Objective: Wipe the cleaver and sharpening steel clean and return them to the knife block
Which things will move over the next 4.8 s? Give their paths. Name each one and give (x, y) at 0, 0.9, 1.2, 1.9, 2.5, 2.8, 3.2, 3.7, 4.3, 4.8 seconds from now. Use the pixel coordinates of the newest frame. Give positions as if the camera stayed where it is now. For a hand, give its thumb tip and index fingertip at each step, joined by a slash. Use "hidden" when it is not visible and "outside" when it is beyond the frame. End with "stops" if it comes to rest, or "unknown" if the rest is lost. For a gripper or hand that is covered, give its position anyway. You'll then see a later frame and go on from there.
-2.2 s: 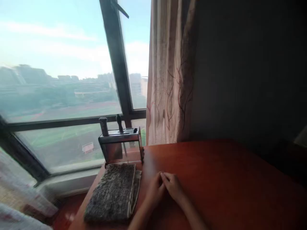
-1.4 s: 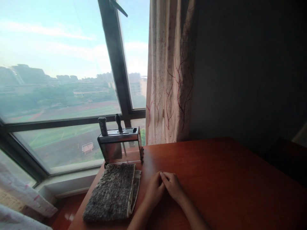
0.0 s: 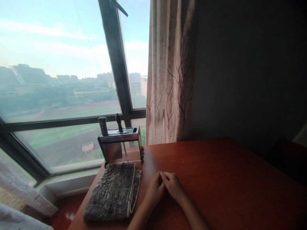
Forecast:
left hand: (165, 178)/(168, 180) (166, 179)/(168, 180) (166, 179)/(168, 180) (165, 179)/(168, 180) (165, 179)/(167, 180) (165, 179)/(167, 180) (166, 179)/(167, 180) (166, 179)/(168, 180) (165, 179)/(167, 181) (150, 181)/(154, 172)

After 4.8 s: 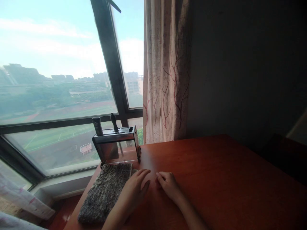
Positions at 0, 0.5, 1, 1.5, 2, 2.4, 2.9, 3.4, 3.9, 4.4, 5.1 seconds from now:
gray folded towel: (106, 193) (113, 193) (134, 196) (154, 197) (152, 197) (152, 197) (152, 197) (152, 197) (153, 194) (156, 192) (156, 192)
metal and clear knife block: (117, 146) (117, 146) (117, 146) (117, 146) (117, 146) (117, 148) (137, 147) (149, 145) (149, 145) (149, 144) (151, 142)
black-handled cleaver: (106, 144) (106, 144) (106, 144) (106, 144) (106, 144) (106, 144) (126, 144) (138, 142) stops
left hand: (147, 181)/(151, 172) (118, 179)/(121, 169) (137, 183)/(139, 172) (155, 183)/(155, 171) (100, 148)/(91, 143) (105, 146)/(97, 138) (124, 149)/(118, 138) (135, 152)/(129, 141) (144, 179)/(143, 167) (138, 156)/(130, 145) (138, 163)/(134, 155)
right hand: (157, 173)/(156, 184) (156, 174)/(155, 185) (157, 172)/(154, 179) (161, 176)/(156, 170) (157, 164)/(155, 154) (131, 150)/(137, 133) (151, 146)/(154, 132) (165, 149)/(168, 138) (163, 179)/(162, 166) (163, 150)/(167, 138) (170, 159)/(170, 156)

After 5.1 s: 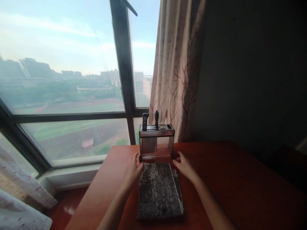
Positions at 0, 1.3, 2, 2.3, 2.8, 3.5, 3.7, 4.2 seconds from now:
gray folded towel: (159, 191) (157, 182) (158, 182) (158, 181) (157, 182) (157, 182) (158, 182) (163, 179)
black-handled cleaver: (148, 139) (148, 139) (148, 139) (148, 139) (148, 133) (142, 116) (136, 127) (144, 154)
left hand: (142, 161)/(138, 153) (144, 173)/(143, 162) (143, 163)/(141, 156) (139, 125)/(137, 120) (150, 114)/(147, 113) (127, 92)/(123, 93) (122, 107)/(118, 107) (120, 141)/(119, 142)
right hand: (173, 160)/(173, 157) (172, 166)/(161, 171) (168, 177)/(161, 179) (168, 176)/(162, 176) (167, 176)/(162, 176) (167, 176)/(162, 175) (167, 176)/(162, 175) (173, 170)/(165, 167)

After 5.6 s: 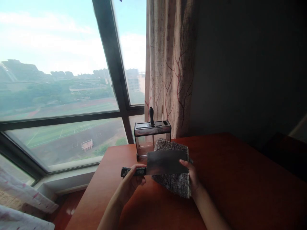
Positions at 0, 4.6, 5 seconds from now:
gray folded towel: (173, 174) (177, 172) (187, 163)
black-handled cleaver: (161, 164) (159, 162) (155, 158)
left hand: (137, 167)/(144, 167) (134, 162)/(139, 157) (132, 162)/(138, 158)
right hand: (180, 160)/(172, 155) (188, 156)/(179, 155) (198, 154)/(189, 153)

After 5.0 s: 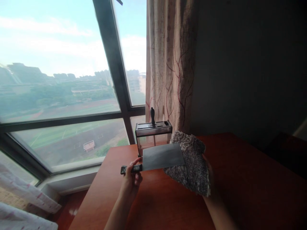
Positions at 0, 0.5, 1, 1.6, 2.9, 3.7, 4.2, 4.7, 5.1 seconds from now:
gray folded towel: (189, 164) (181, 171) (172, 178) (191, 159) (167, 165) (192, 158) (167, 162) (171, 162) (165, 168)
black-handled cleaver: (157, 158) (165, 162) (167, 166) (163, 158) (143, 173) (161, 158) (141, 172) (141, 172) (135, 173)
left hand: (134, 162)/(140, 158) (139, 164)/(146, 160) (140, 164)/(146, 160) (141, 164)/(145, 160) (148, 168)/(150, 161) (143, 165)/(145, 164) (147, 166)/(148, 160) (143, 165)/(149, 161) (144, 166)/(150, 162)

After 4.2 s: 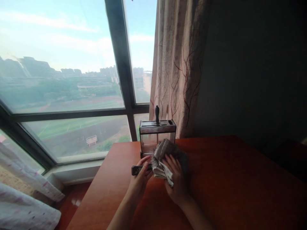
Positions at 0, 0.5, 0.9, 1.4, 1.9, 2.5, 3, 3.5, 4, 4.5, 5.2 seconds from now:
gray folded towel: (169, 161) (173, 161) (167, 167) (179, 158) (185, 157) (168, 166) (185, 154) (173, 161) (172, 163) (190, 161) (191, 163)
black-handled cleaver: (143, 169) (143, 168) (137, 169) (154, 164) (158, 161) (136, 169) (157, 156) (145, 168) (145, 173) (164, 162) (162, 156)
left hand: (149, 163)/(150, 158) (145, 162)/(151, 158) (146, 163)/(152, 159) (147, 163)/(152, 158) (146, 162)/(151, 156) (147, 161)/(154, 158) (141, 160)/(147, 158) (149, 164)/(154, 159) (156, 171)/(159, 163) (149, 168)/(153, 161) (141, 162)/(144, 157)
right hand: (167, 179)/(162, 161) (169, 178)/(163, 160) (164, 183)/(156, 166) (173, 173)/(171, 156) (178, 169)/(177, 154) (164, 178)/(157, 169) (185, 166)/(182, 153) (171, 176)/(164, 162) (169, 180)/(163, 161) (186, 161)/(188, 149) (197, 157)/(194, 152)

